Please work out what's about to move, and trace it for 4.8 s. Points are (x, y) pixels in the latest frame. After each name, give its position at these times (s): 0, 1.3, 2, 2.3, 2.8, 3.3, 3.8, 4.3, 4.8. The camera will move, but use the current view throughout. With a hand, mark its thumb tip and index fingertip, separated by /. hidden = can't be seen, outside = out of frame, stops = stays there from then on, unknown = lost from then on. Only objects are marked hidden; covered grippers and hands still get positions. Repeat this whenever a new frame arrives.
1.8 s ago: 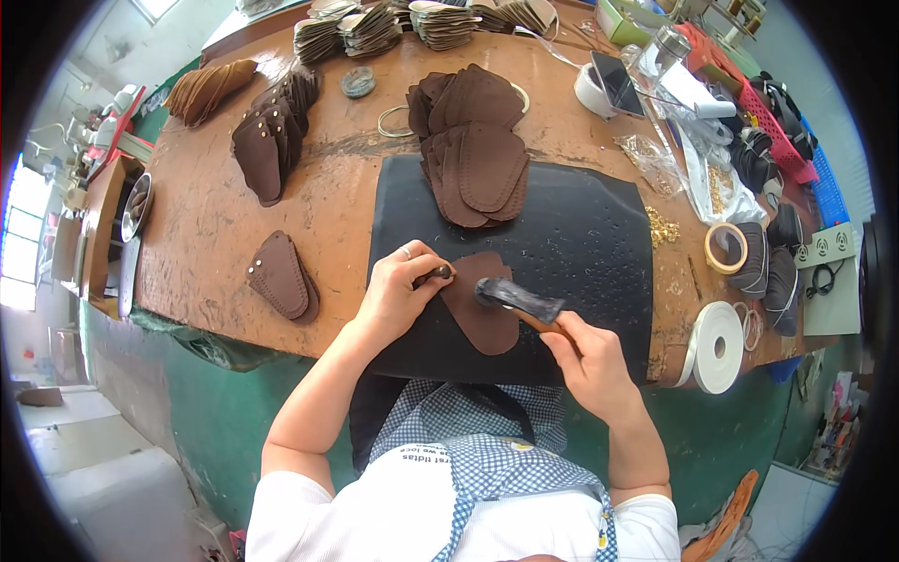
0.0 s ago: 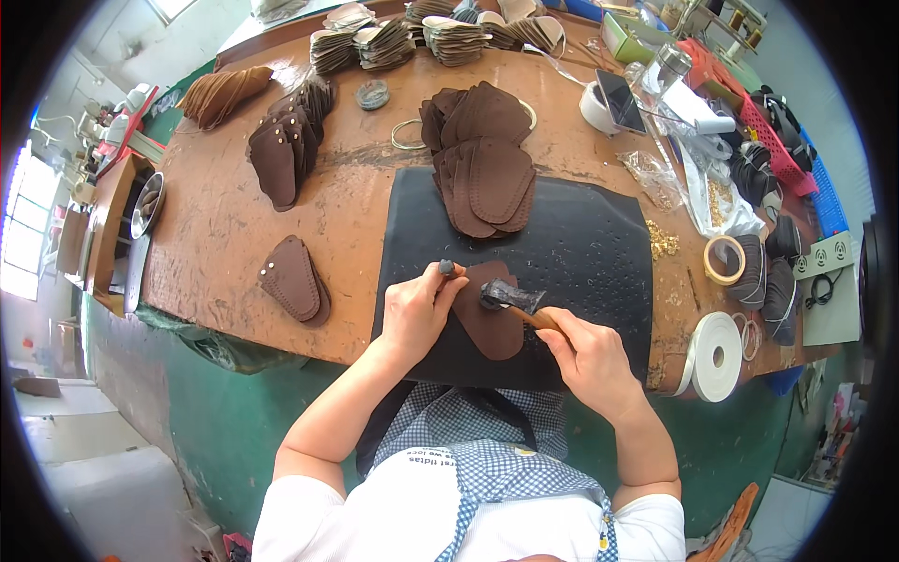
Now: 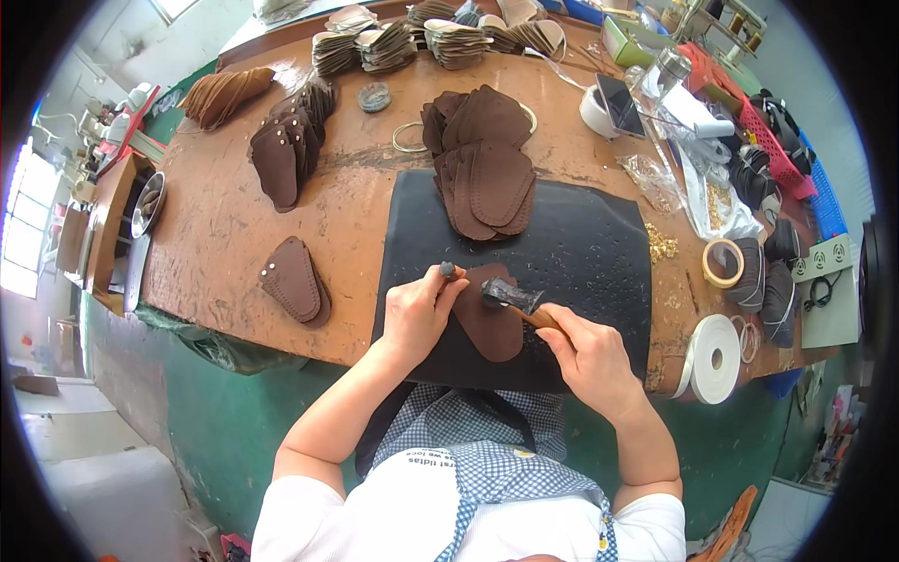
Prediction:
hammer with wooden handle: (535, 316) (609, 302) (625, 312) stops
small metal punch: (448, 273) (445, 283) hidden hidden hidden (419, 314) (408, 334) (413, 339) (432, 353)
brown leather piece: (490, 315) (487, 310) (391, 295) (308, 282) stops
brown leather piece: (499, 184) (499, 184) (499, 184) (499, 184) (495, 183) (481, 352) (464, 366) (465, 368) (470, 375)
small gold rivet: hidden hidden hidden hidden hidden (577, 330) (457, 334) (457, 342) (463, 346)
left hand: (459, 282)/(454, 273) (455, 291)/(446, 267) (354, 288)/(346, 284) (339, 213)/(325, 204) (478, 164)/(479, 143) (460, 313)/(453, 304) (438, 332)/(440, 328) (443, 336)/(450, 330) (455, 348)/(456, 334)
right hand: (545, 331)/(547, 308) (636, 309)/(641, 301) (650, 261)/(653, 256) (655, 258)/(657, 257) (677, 286)/(672, 272) (593, 297)/(580, 285) (462, 334)/(456, 328) (468, 341)/(464, 336) (474, 331)/(479, 320)

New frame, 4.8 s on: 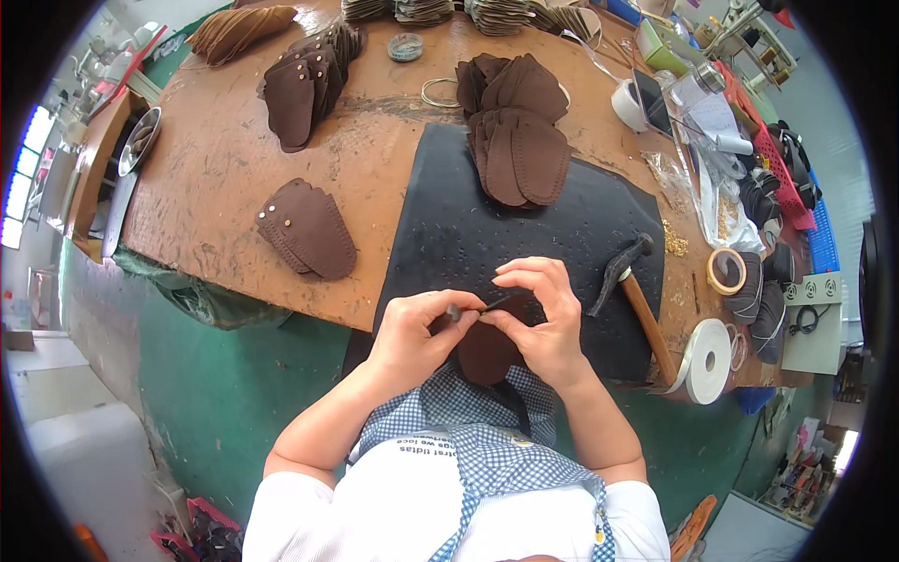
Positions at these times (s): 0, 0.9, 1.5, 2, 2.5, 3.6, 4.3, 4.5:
small metal punch: (445, 319) (451, 398) (435, 313) (441, 300) (441, 297) (436, 316) hidden hidden
brown leather piece: (487, 346) (497, 348) (504, 350) (502, 339) (504, 341) (519, 231) (477, 278) (499, 272)
left hand: (471, 317)/(473, 301) (480, 368)/(494, 355) (482, 313)/(479, 315) (487, 302)/(479, 308) (486, 302)/(478, 308) (467, 267)/(487, 263) (430, 349)/(468, 323) (446, 350)/(486, 318)
right hand: (494, 300)/(503, 288) (510, 369)/(514, 371) (497, 317)/(501, 288) (495, 316)/(500, 280) (494, 315)/(500, 275) (679, 231)/(678, 230) (665, 203)/(666, 207) (695, 211)/(694, 211)

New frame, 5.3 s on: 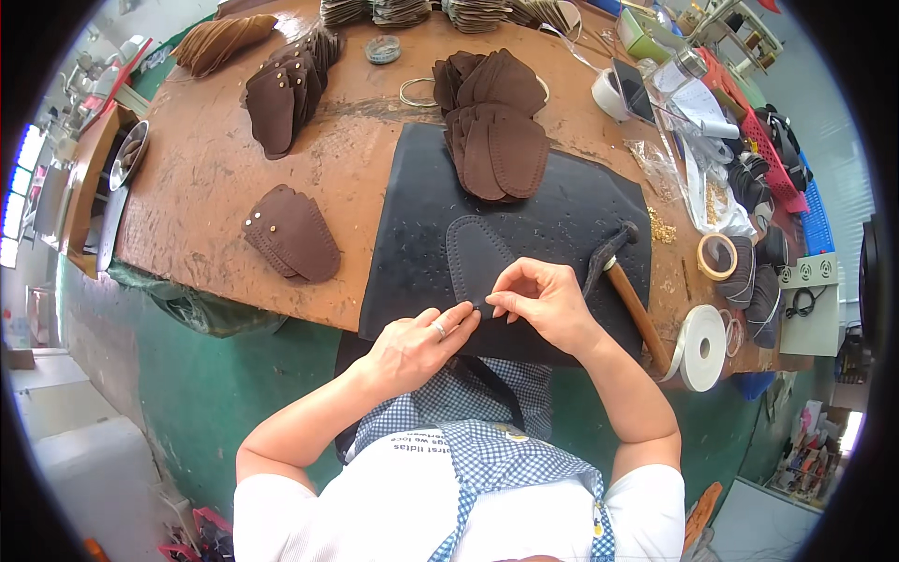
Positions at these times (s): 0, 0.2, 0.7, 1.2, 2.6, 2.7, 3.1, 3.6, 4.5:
small metal punch: hidden hidden hidden hidden (364, 297) (367, 286) (432, 249) (442, 269) (408, 241)
brown leather piece: (480, 263) (481, 263) (480, 261) (477, 261) (489, 296) (489, 296) (489, 296) (487, 286) (481, 286)
left hand: (442, 347)/(474, 315) (444, 348)/(474, 316) (436, 351)/(469, 320) (434, 350)/(469, 321) (391, 301)/(386, 286) (394, 289)/(390, 276) (444, 260)/(449, 247) (442, 275)/(450, 264) (436, 253)/(439, 244)
right hand: (493, 298)/(493, 294) (494, 300)/(496, 299) (481, 310)/(481, 309) (479, 308)/(479, 299) (566, 290)/(584, 255) (616, 295)/(634, 270) (628, 306)/(638, 288) (470, 335)/(472, 297) (465, 335)/(466, 298)

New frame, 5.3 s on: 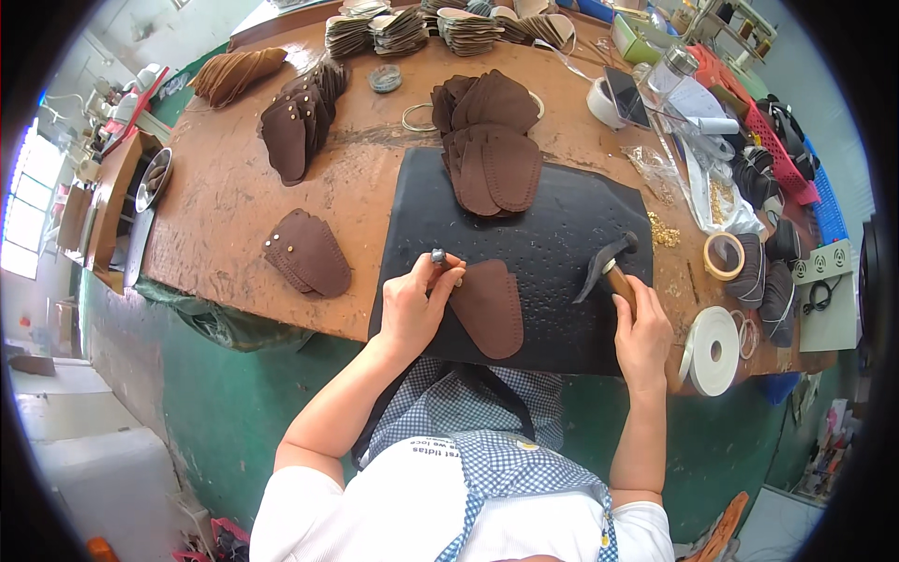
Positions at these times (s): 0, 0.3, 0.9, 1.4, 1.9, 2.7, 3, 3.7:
hammer with wooden handle: (622, 288) (617, 291) (553, 268) (508, 274) (516, 276) (625, 316) stops
small metal punch: (438, 260) (443, 263) (446, 268) hidden hidden (442, 277) (429, 284) hidden
brown leather piece: (489, 306) (489, 306) (489, 306) (489, 306) (489, 306) (497, 309) (488, 307) (319, 250)
left hand: (454, 271)/(449, 265) (454, 274)/(451, 265) (460, 278)/(452, 271) (468, 282)/(459, 272) (463, 279)/(454, 272) (450, 288)/(440, 268) (440, 293)/(429, 279) (463, 157)/(451, 142)
right hand: (620, 296)/(629, 278) (615, 303)/(615, 288) (554, 287)/(546, 251) (508, 302)/(508, 254) (519, 302)/(514, 257) (668, 254)/(669, 250) (659, 242)/(660, 242) (672, 254)/(671, 246)

